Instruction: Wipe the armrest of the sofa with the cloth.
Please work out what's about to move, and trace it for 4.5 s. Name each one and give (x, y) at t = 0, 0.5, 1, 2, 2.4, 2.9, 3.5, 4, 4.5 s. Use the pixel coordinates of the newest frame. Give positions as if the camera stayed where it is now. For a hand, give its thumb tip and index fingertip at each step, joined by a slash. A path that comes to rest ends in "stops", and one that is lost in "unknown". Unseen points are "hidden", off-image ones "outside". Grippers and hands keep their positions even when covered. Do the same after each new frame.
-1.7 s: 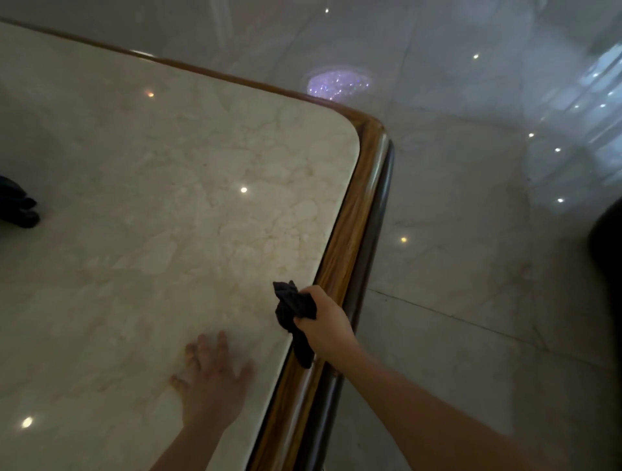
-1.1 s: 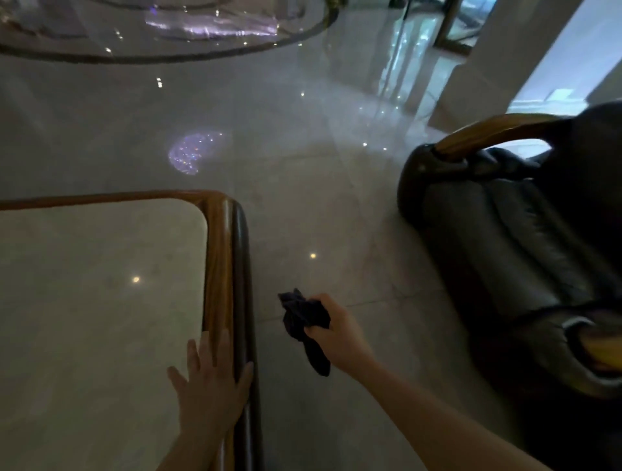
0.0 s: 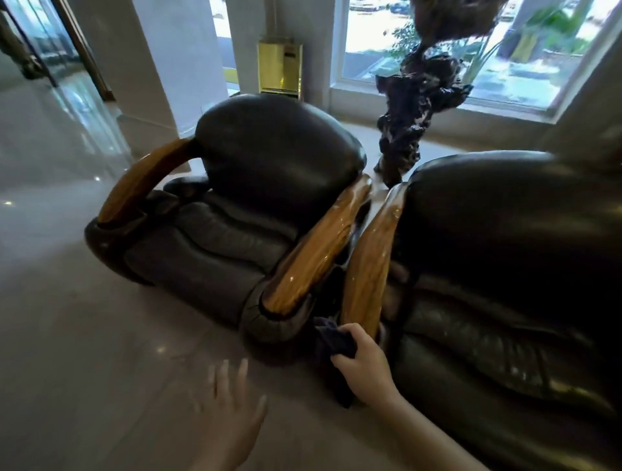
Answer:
dark blue cloth: (335, 345) (370, 290) (373, 293) (373, 277) (368, 263) (368, 253) (372, 254) (370, 241) (386, 227)
left hand: (271, 393)/(245, 369) (335, 313)/(328, 290) (366, 279)/(361, 261) (363, 278)/(355, 262) (360, 281)/(353, 262) (360, 280)/(355, 260) (370, 255)/(366, 240) (369, 254)/(364, 240) (382, 245)/(373, 229)
right hand: (332, 356)/(331, 335) (369, 306)/(371, 291) (381, 316)/(380, 293) (375, 285)/(380, 267) (372, 268)/(374, 254) (371, 259)/(373, 245) (376, 264)/(377, 248) (372, 248)/(372, 238) (387, 231)/(393, 221)

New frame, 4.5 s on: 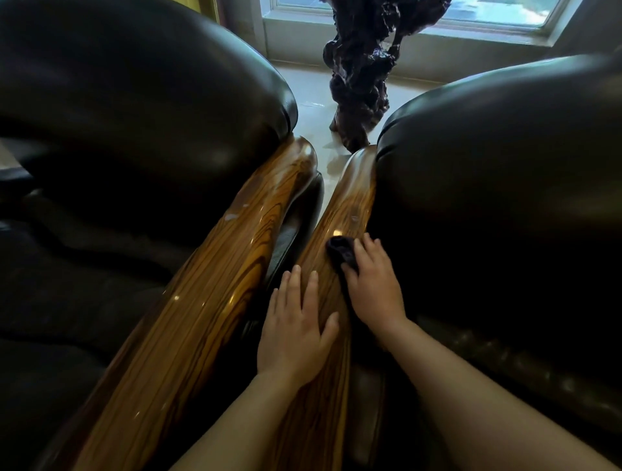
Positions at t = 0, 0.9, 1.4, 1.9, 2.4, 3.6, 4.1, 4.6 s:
dark blue cloth: (342, 253) (358, 229) (351, 225) (342, 215) (331, 222) (313, 284) (306, 317) (313, 379)
left hand: (333, 311)/(311, 270) (314, 308)/(306, 276) (315, 308)/(308, 276) (315, 310)/(309, 276) (316, 310)/(310, 276) (295, 354)/(293, 322) outside/(288, 414) outside/(290, 465)
right hand: (345, 264)/(357, 237) (371, 238)/(365, 216) (359, 223)/(350, 209) (342, 232)/(352, 205) (316, 258)/(309, 235) (290, 322)/(281, 293) (285, 358)/(277, 323) (296, 438)/(288, 393)

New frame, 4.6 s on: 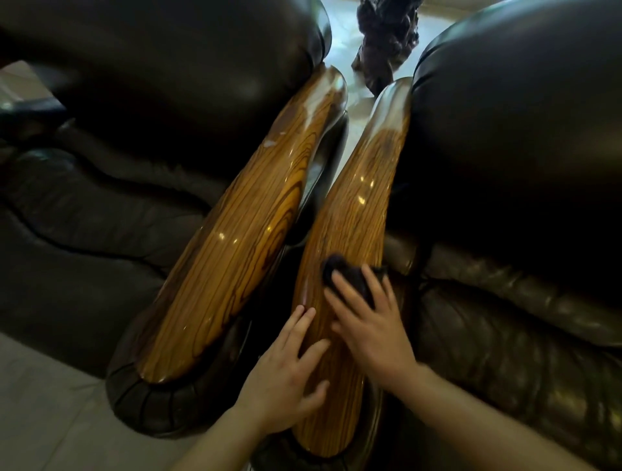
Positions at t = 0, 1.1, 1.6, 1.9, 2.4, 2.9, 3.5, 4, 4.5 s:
dark blue cloth: (350, 280) (331, 223) (304, 165) (287, 105) (276, 122) (288, 100) (269, 124) (249, 161) (237, 180)
left hand: (330, 379)/(330, 340) (250, 220)/(244, 190) (253, 224)/(244, 191) (251, 225)/(234, 191) (251, 228)/(236, 195) (253, 230)/(238, 195) (254, 238)/(242, 201) (253, 233)/(239, 197) (253, 233)/(228, 183)
right hand: (335, 322)/(328, 289) (320, 257)/(315, 233) (313, 162)/(307, 160) (291, 88)/(288, 84) (268, 139)/(276, 127) (276, 120)/(286, 101) (256, 139)/(268, 121) (247, 185)/(246, 159) (235, 202)/(236, 181)

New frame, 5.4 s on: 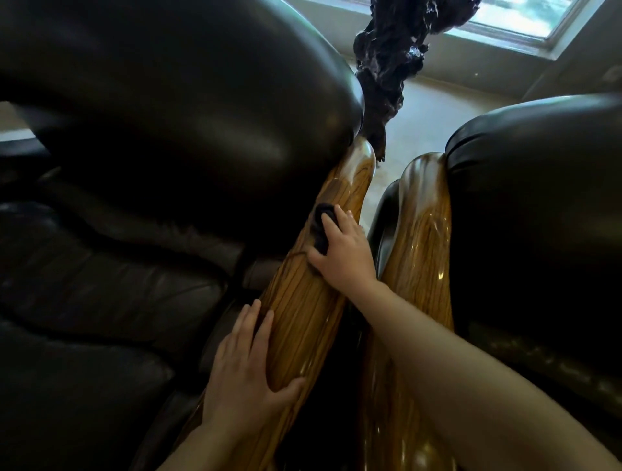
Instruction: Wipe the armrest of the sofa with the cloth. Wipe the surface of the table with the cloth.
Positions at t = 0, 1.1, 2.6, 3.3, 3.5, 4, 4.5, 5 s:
dark blue cloth: (324, 223) (260, 316) (213, 407) outside hidden hidden hidden hidden
left hand: (303, 379)/(269, 310) (265, 367)/(249, 306) outside/(149, 438) outside unknown
right hand: (308, 245)/(325, 211) (260, 358)/(259, 314) (222, 425)/(211, 407) outside unknown

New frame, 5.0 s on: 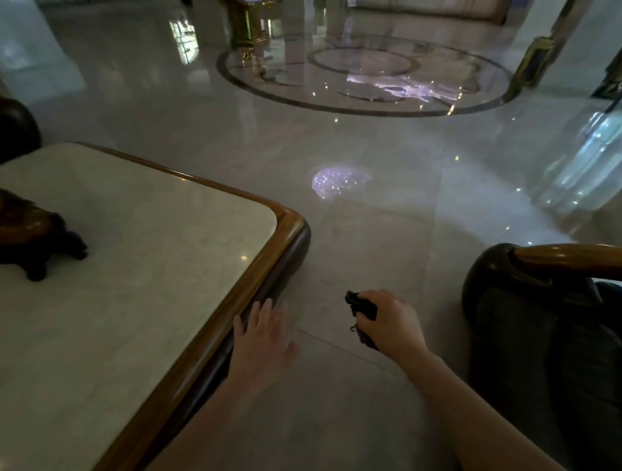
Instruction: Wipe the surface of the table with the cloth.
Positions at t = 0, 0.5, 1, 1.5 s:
dark blue cloth: (363, 311) (266, 264) (227, 236) (208, 265)
left hand: (295, 337)/(282, 299) (212, 302)/(199, 277) (187, 279)/(171, 264) (176, 297)/(165, 286)
right hand: (363, 315)/(358, 315) (269, 268)/(264, 274) (224, 239)/(222, 237) (205, 265)/(206, 267)

